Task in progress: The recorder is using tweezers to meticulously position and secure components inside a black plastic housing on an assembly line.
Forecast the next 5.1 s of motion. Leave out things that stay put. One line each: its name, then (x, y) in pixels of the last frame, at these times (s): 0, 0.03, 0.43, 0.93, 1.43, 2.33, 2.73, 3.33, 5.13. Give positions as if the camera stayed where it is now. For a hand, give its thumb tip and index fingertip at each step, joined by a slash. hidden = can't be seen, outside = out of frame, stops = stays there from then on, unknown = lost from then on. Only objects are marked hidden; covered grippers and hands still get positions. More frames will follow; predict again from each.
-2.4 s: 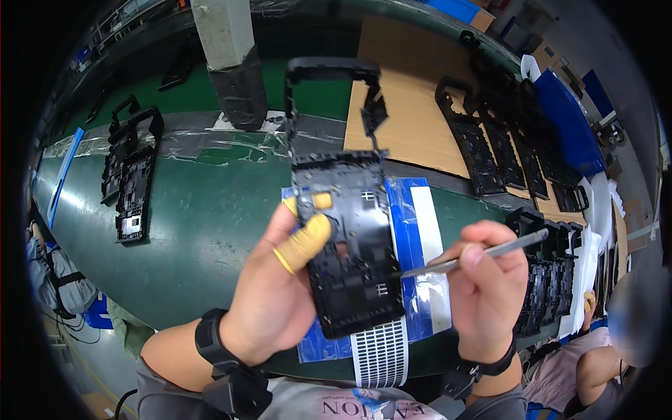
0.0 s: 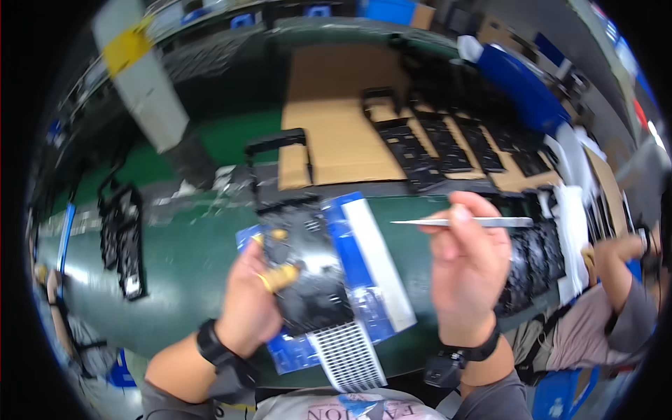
black plastic housing: (299, 247) (294, 233) hidden hidden hidden hidden hidden hidden hidden
black plastic housing: (404, 147) (404, 147) (404, 147) (342, 127) (224, 234) (166, 208) (284, 255) (286, 252) (219, 246)
metal tweezers: (464, 222) (467, 223) (516, 300) (463, 241) (380, 232) (365, 228) (368, 274) (373, 278) (388, 237)
left hand: (294, 270)/(286, 233) (289, 238)/(288, 208) (339, 131)/(329, 127) (311, 118)/(299, 105) (196, 211)/(207, 187) (165, 229)/(173, 202) (258, 241)/(304, 236) (264, 251)/(294, 237) (203, 230)/(222, 207)
right hand: (459, 211)/(457, 192) (458, 214)/(458, 196) (552, 326)/(564, 323) (446, 233)/(442, 220) (352, 237)/(350, 227) (345, 234)/(342, 222) (357, 289)/(350, 266) (355, 287)/(351, 265) (376, 239)/(370, 221)

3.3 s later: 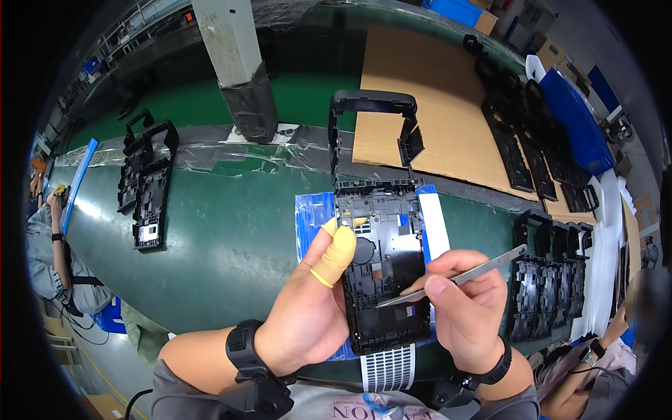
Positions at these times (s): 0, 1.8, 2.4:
black plastic housing: (381, 236) (329, 219) (384, 257)
metal tweezers: (454, 280) (469, 240) (453, 276)
left hand: (347, 229)/(373, 219) (279, 190)/(304, 168) (353, 240)/(383, 225)
right hand: (433, 286)/(433, 262) (457, 239)/(453, 220) (439, 277)/(439, 250)

